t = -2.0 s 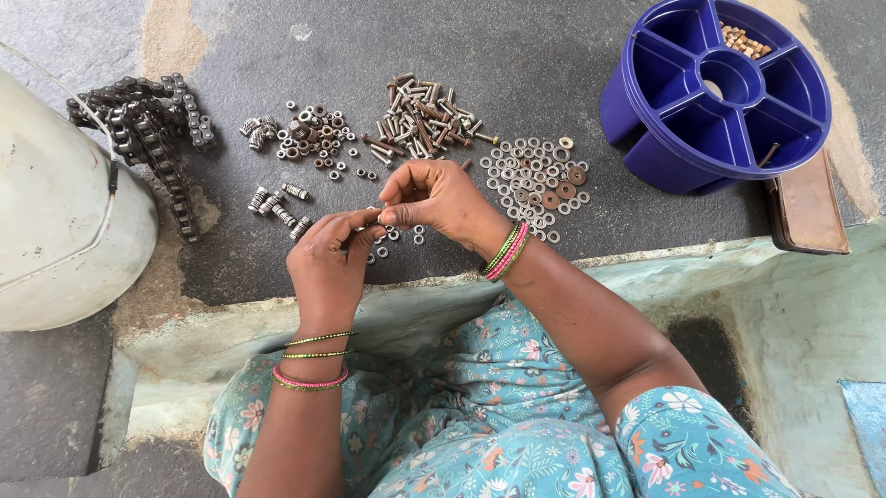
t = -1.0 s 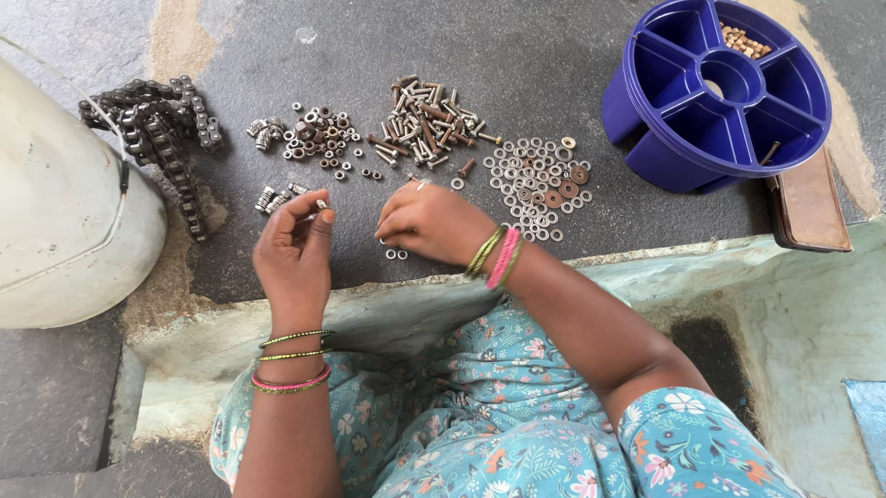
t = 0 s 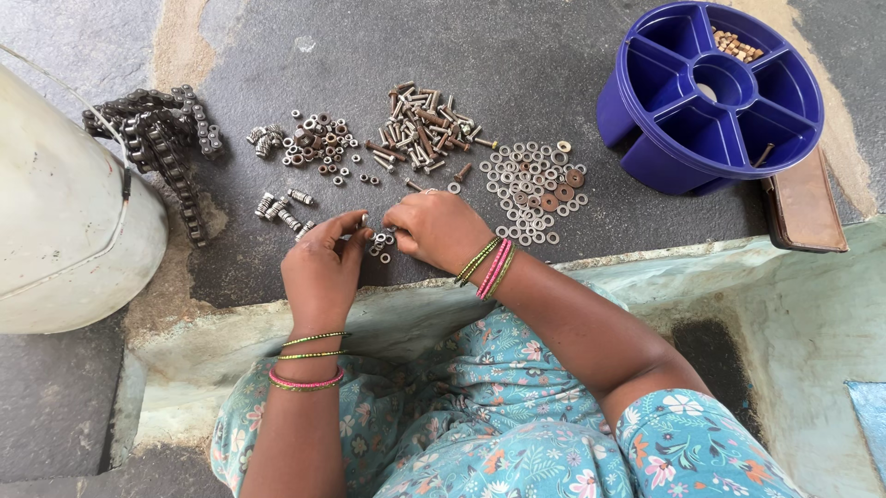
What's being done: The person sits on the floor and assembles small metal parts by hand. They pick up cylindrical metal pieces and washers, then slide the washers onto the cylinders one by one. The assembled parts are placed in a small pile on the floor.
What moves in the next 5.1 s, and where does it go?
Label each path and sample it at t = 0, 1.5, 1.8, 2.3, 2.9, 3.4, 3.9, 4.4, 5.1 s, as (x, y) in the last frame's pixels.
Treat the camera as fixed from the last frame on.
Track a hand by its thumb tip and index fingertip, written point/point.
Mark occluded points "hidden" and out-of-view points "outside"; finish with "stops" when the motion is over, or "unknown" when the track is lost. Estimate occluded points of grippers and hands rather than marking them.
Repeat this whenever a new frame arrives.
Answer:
steel bolt: (364, 221) (381, 220) (382, 222) (361, 215) (372, 222) (378, 230) (373, 221) (369, 223) (382, 230)
small steel washer: hidden hidden hidden hidden (421, 219) (385, 230) hidden hidden hidden
left hand: (367, 231)/(360, 213) (385, 233)/(376, 219) (383, 233)/(378, 219) (369, 226)/(360, 194) (378, 232)/(371, 212) (381, 237)/(379, 219) (377, 232)/(366, 207) (375, 232)/(367, 209) (389, 240)/(381, 223)
right hand: (400, 234)/(395, 224) (395, 210)/(387, 199) (394, 220)/(386, 211) (414, 209)/(412, 199) (425, 226)/(418, 208) (393, 235)/(391, 224) (384, 221)/(368, 200) (417, 248)/(412, 241) (403, 225)/(386, 213)

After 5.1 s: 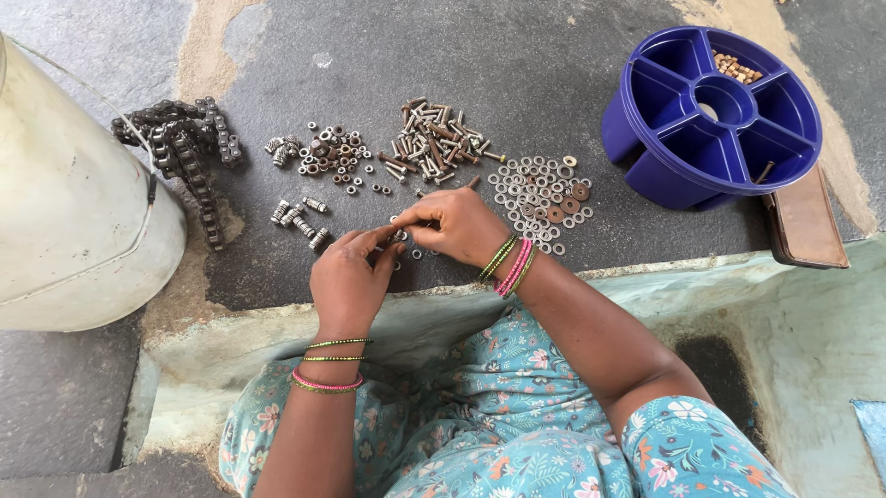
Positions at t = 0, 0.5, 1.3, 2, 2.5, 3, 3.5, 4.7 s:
steel bolt: (393, 237) (390, 237) (370, 221) (385, 231) (389, 235) (389, 237) (364, 219) (328, 227)
small steel nut: hidden hidden (378, 196) (389, 227) (392, 232) (393, 233) (366, 213) hidden
left hand: (400, 246)/(392, 229) (396, 243)/(388, 229) (371, 231)/(363, 213) (383, 236)/(379, 222) (384, 242)/(384, 225) (388, 244)/(391, 228) (366, 228)/(364, 214) (339, 237)/(319, 217)
right hand: (414, 232)/(397, 220) (402, 233)/(394, 221) (387, 205)/(386, 198) (401, 231)/(389, 220) (405, 231)/(398, 223) (394, 240)/(408, 223) (395, 236)/(378, 198) (481, 147)/(487, 146)

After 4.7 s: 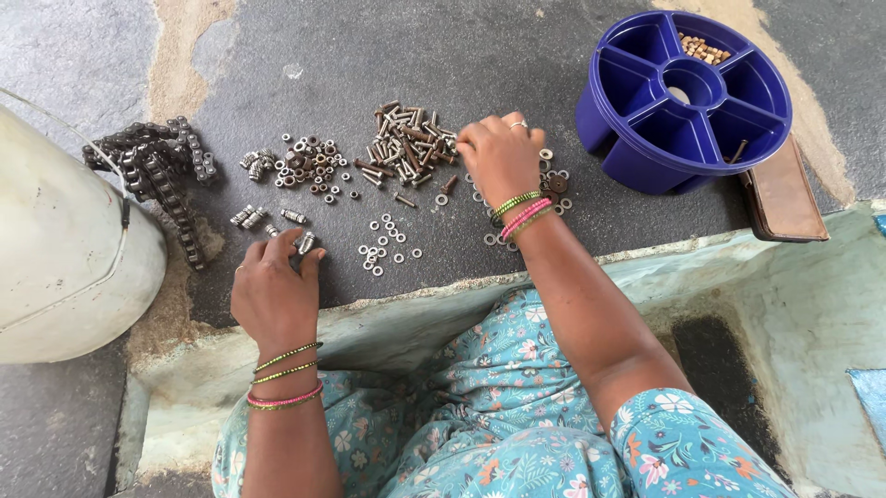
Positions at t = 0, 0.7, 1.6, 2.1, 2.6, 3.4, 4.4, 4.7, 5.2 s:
brass-coloured bolt: hidden (306, 233) (367, 250) (369, 252) (374, 251) (378, 251) (379, 250) stops
left hand: (318, 251)/(296, 233) (304, 234)/(310, 225) (369, 254)/(367, 253) (371, 256)/(368, 256) (377, 258)/(375, 255) (380, 255)/(380, 253) (383, 255)/(379, 245) (383, 253)/(374, 245) (383, 254)/(372, 247)
right hand: (456, 149)/(462, 148) (360, 272)/(353, 241) (399, 283)/(388, 228) (405, 280)/(384, 238) (397, 262)/(392, 248) (406, 262)/(390, 242) (409, 237)/(402, 228) (400, 238)/(404, 223) (391, 237)/(383, 223)

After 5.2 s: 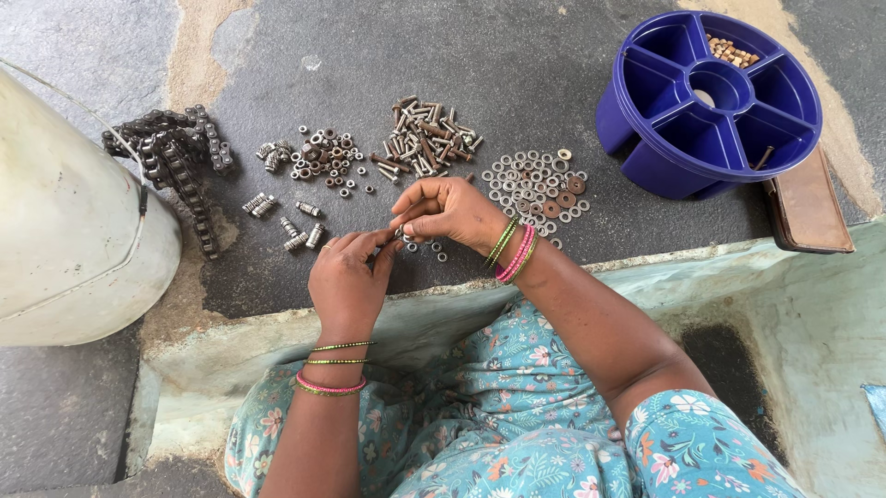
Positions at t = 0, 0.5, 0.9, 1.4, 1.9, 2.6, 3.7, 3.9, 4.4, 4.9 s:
brass-coloured bolt: (397, 234) (394, 230) (393, 232) (396, 236) (388, 231) (387, 231) (369, 222) (365, 221) (369, 222) (376, 223)
left hand: (399, 244)/(388, 236) (390, 237)/(382, 229) (389, 239)/(385, 232) (390, 241)/(385, 235) (392, 241)/(384, 232) (388, 239)/(379, 224) (376, 233)/(371, 213) (370, 229)/(366, 211) (371, 233)/(367, 210) (375, 233)/(375, 210)
right hand: (407, 227)/(399, 213) (407, 222)/(409, 208) (401, 225)/(391, 206) (400, 223)/(390, 207) (396, 229)/(390, 213) (397, 237)/(385, 216) (411, 241)/(404, 228) (393, 257)/(384, 239) (447, 228)/(428, 206) (418, 240)/(411, 232)

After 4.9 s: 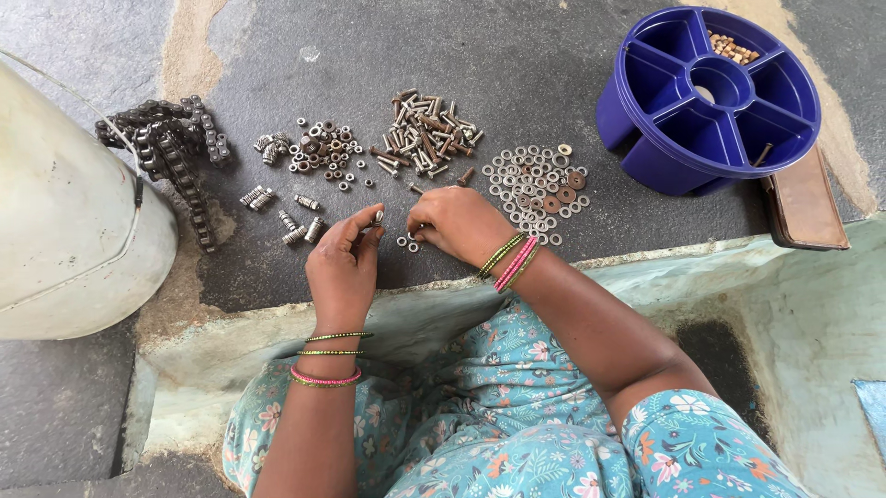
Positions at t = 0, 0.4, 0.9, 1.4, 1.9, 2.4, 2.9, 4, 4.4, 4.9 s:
brass-coloured bolt: (378, 219) (392, 225) stops
small steel washer: hidden (417, 217) (399, 217) (401, 224) hidden hidden hidden hidden hidden hidden
small steel washer: hidden hidden hidden hidden hidden hidden (420, 230) (400, 218) stops
left hand: (377, 228)/(377, 205) (393, 237)/(393, 216) (395, 237)/(391, 218) (393, 238)/(393, 222) (393, 235)/(383, 196) (393, 236)/(387, 205) (396, 237)/(388, 203) (395, 233)/(392, 214) stops
right hand: (419, 236)/(412, 229) (421, 225)/(411, 212) (409, 223)/(391, 194) (404, 221)/(403, 214) (429, 231)/(423, 217) (425, 235)/(420, 221) (427, 239)/(427, 225) (407, 215)/(404, 209) stops

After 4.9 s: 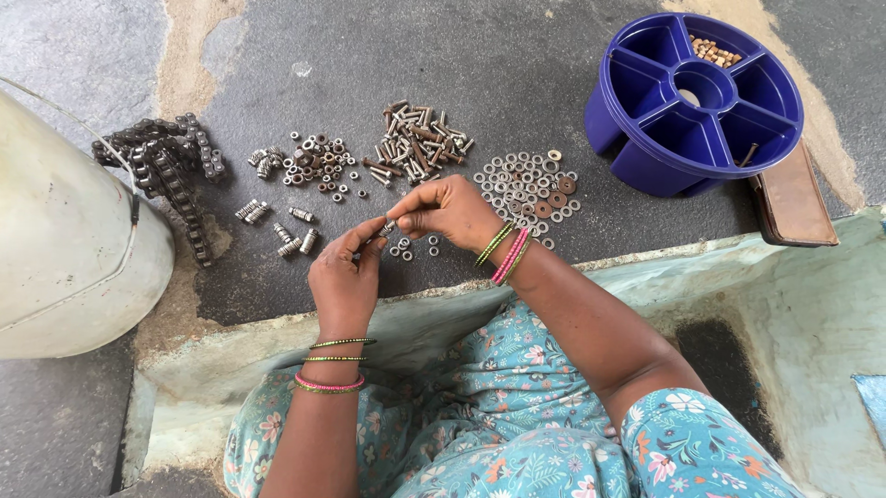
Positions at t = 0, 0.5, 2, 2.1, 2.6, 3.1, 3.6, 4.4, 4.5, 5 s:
brass-coloured bolt: (386, 230) (374, 226) (382, 228) (379, 229) (336, 231) (333, 236) (357, 245) (378, 234) (381, 234) (400, 222)
small steel nut: hidden hidden hidden hidden hidden (358, 200) (359, 238) (383, 228) (384, 231) (405, 215)
left hand: (382, 240)/(377, 221) (370, 237)/(370, 212) (378, 238)/(375, 219) (376, 244)/(367, 211) (343, 247)/(328, 214) (340, 251)/(331, 224) (354, 256)/(352, 237) (376, 248)/(373, 224) (381, 244)/(377, 221) (397, 237)/(394, 213)
right hand: (401, 221)/(393, 214) (398, 245)/(401, 224) (392, 218)/(386, 211) (387, 220)/(386, 216) (385, 168)/(362, 162) (368, 212)/(366, 199) (367, 242)/(362, 231) (384, 224)/(390, 215) (389, 230)/(390, 217) (415, 212)/(415, 206)

